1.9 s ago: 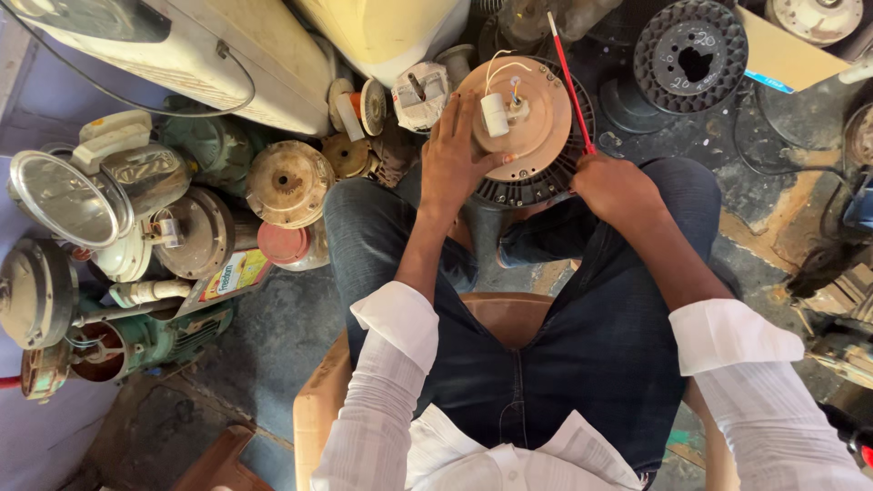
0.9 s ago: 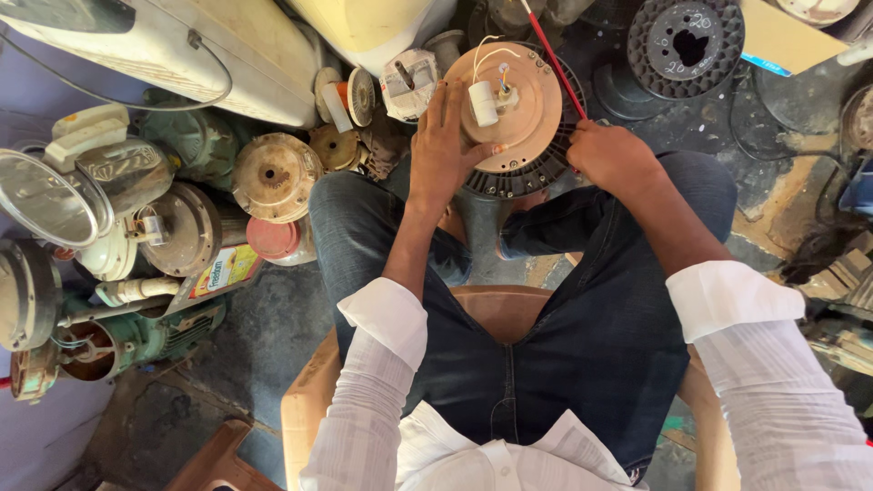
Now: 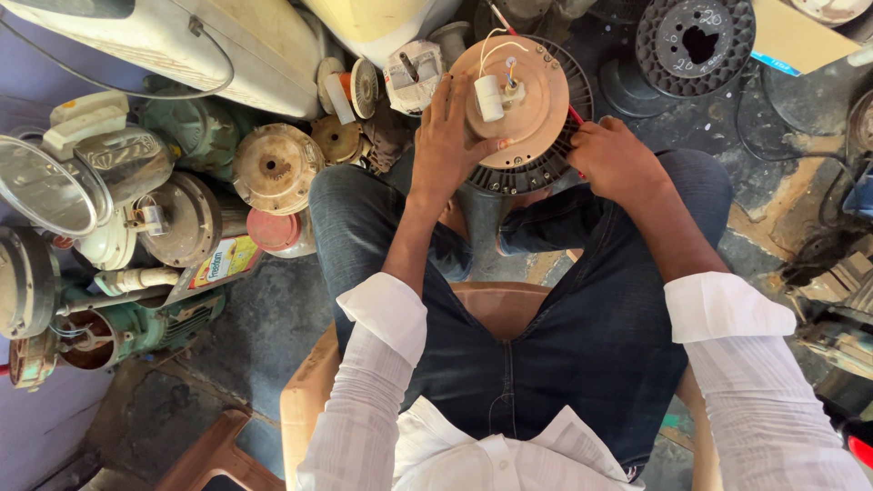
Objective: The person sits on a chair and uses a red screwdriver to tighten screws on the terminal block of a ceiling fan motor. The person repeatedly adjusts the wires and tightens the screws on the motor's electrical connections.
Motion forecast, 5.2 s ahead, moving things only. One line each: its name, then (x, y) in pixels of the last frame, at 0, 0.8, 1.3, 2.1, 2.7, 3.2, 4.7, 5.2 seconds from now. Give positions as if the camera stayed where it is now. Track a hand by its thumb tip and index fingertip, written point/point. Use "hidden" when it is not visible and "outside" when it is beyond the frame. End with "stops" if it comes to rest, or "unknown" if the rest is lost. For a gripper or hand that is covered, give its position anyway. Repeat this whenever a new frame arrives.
left hand: (506, 146)/(463, 76) (509, 145)/(464, 74) (509, 139)/(468, 72) (510, 141)/(470, 73) (506, 141)/(468, 73) (504, 141)/(468, 72) (515, 165)/(516, 157) (494, 166)/(493, 160)
right hand: (587, 171)/(579, 169) (559, 184)/(551, 171) (559, 179)/(557, 174) (561, 180)/(552, 172) (551, 184)/(555, 175) (550, 186)/(547, 170) (533, 156)/(528, 150) (531, 151)/(530, 146)

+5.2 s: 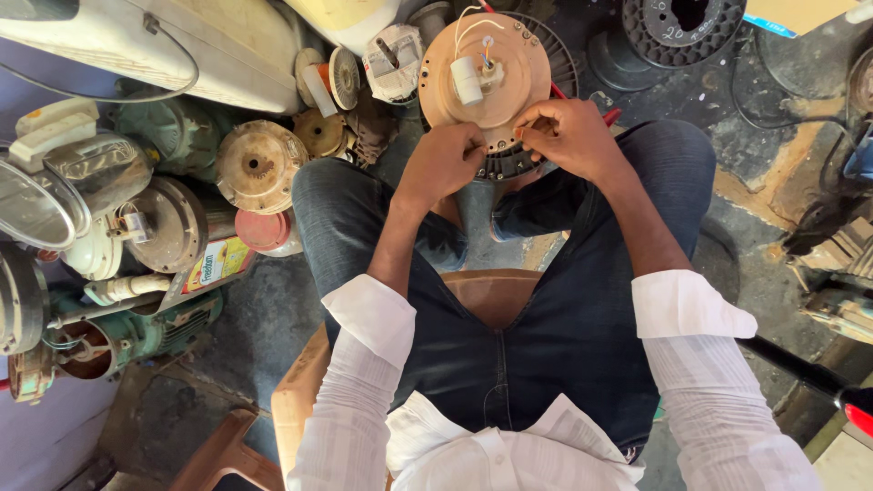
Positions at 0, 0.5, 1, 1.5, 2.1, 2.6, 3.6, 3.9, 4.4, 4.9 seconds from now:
right hand: (518, 135)/(517, 130) (518, 134)/(517, 127) (514, 131)/(514, 123) (513, 131)/(513, 123) (515, 131)/(515, 123) (514, 130)/(514, 124) (514, 131)/(514, 122) (509, 138)/(511, 126) (507, 156)/(499, 143) (503, 161)/(498, 145)

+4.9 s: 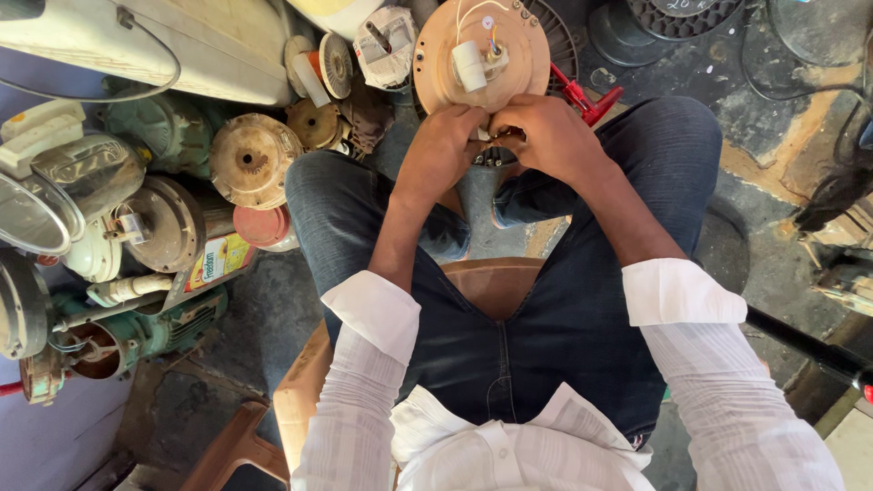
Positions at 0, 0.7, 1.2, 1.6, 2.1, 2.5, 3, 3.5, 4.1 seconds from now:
red T-handle screwdriver: (561, 76) (561, 76) (561, 76) (561, 76) (561, 76) (562, 76) (555, 76) (561, 36) outside
right hand: (501, 147)/(495, 131) (497, 146)/(498, 129) (509, 142)/(498, 130) (513, 141)/(494, 129) (518, 113)/(511, 105) (566, 106)/(609, 51) (566, 116)/(585, 88) (581, 81)/(613, 68) (771, 9)/(697, 44)

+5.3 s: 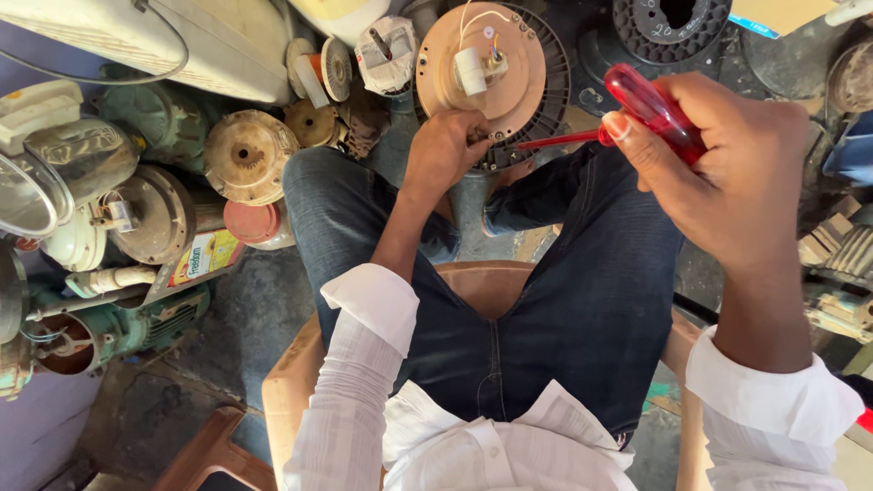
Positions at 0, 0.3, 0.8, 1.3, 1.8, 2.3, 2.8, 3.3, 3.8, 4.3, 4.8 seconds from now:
red T-handle screwdriver: (589, 136) (594, 141) (588, 131) (591, 129) (590, 126) (587, 122) (577, 120) (576, 118) (570, 128) (580, 119) (575, 123)
right hand: (611, 117)/(632, 114) (617, 121)/(638, 119) (615, 117)/(634, 105) (625, 111)/(642, 100) (627, 106)/(636, 108) (665, 98)/(652, 51) (646, 107)/(638, 60) (626, 118)/(676, 78) (642, 110)/(628, 72) (635, 143)/(668, 82) (609, 135)/(619, 82)

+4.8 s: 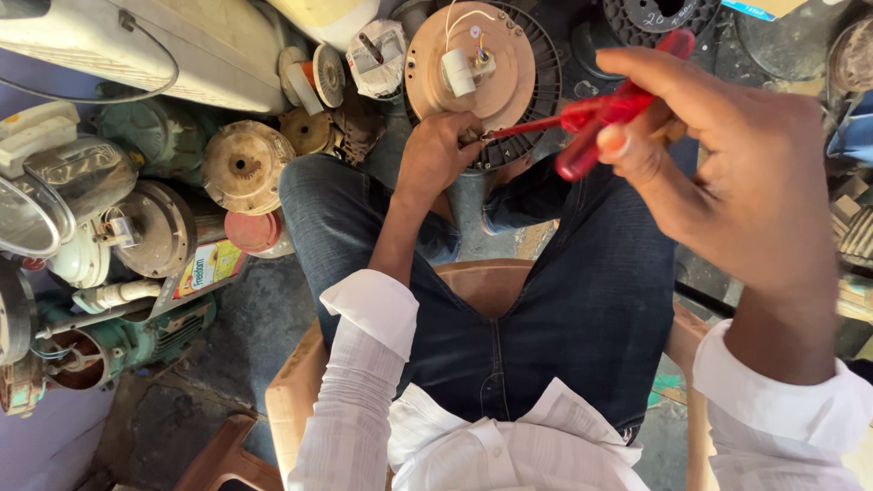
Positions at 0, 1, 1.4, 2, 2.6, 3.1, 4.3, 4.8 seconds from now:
red T-handle screwdriver: (559, 121) (549, 141) (547, 130) (561, 130) (559, 135) (541, 141) (565, 131) (558, 135)
right hand: (595, 131)/(602, 77) (580, 148)/(588, 66) (599, 155)/(635, 78) (610, 135)/(615, 74) (599, 134)/(635, 80) (593, 175)/(602, 93) (625, 146)/(665, 99) (617, 153)/(624, 74)

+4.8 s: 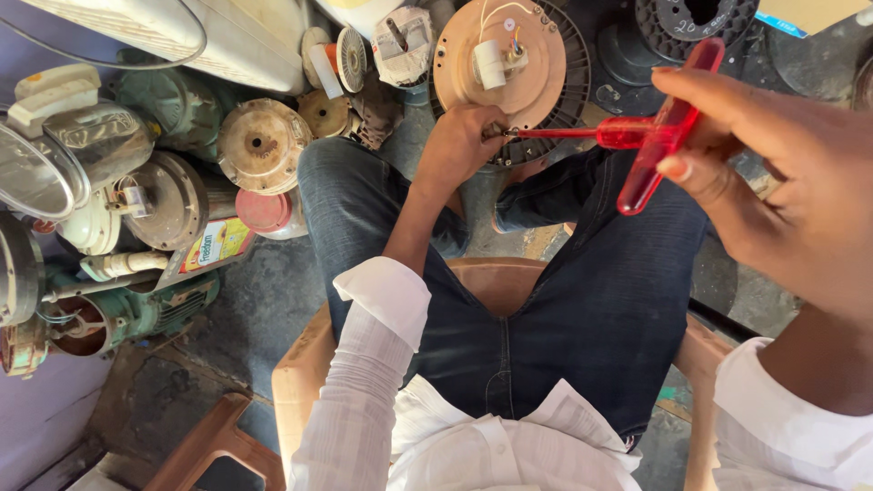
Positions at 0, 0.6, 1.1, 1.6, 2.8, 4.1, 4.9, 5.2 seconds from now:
red T-handle screwdriver: (592, 134) (605, 136) (584, 135) (599, 141) (604, 143) (570, 151) (580, 160) (573, 166)
right hand: (652, 156)/(667, 76) (658, 140)/(693, 58) (639, 175)/(676, 102) (652, 127)/(661, 82) (647, 128)/(674, 64) (605, 207)/(612, 112) (598, 159)/(613, 82) (593, 217)/(611, 88)

